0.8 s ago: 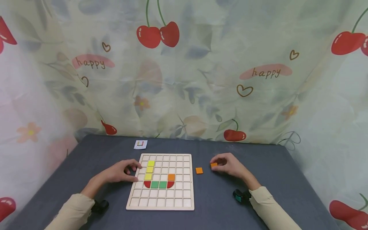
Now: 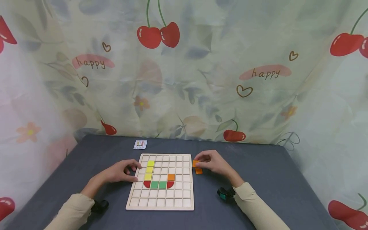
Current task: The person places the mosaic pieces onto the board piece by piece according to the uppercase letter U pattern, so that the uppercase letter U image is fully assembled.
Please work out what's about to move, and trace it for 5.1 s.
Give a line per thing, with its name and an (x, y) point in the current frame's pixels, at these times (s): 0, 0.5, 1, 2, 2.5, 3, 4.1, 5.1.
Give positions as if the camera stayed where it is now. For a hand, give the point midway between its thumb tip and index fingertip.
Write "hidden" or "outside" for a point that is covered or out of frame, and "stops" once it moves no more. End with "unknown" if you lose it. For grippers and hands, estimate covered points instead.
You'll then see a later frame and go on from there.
orange square tile: (196, 164) (180, 166) (173, 168) stops
right hand: (195, 161) (180, 163) (173, 165) (172, 167) (176, 167) (187, 162) (197, 168) (196, 165)

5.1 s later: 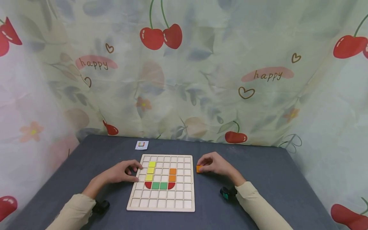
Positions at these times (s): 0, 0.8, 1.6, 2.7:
orange square tile: (200, 169) (193, 164) (177, 163) (173, 164)
right hand: (198, 166) (191, 160) (177, 159) (173, 160)

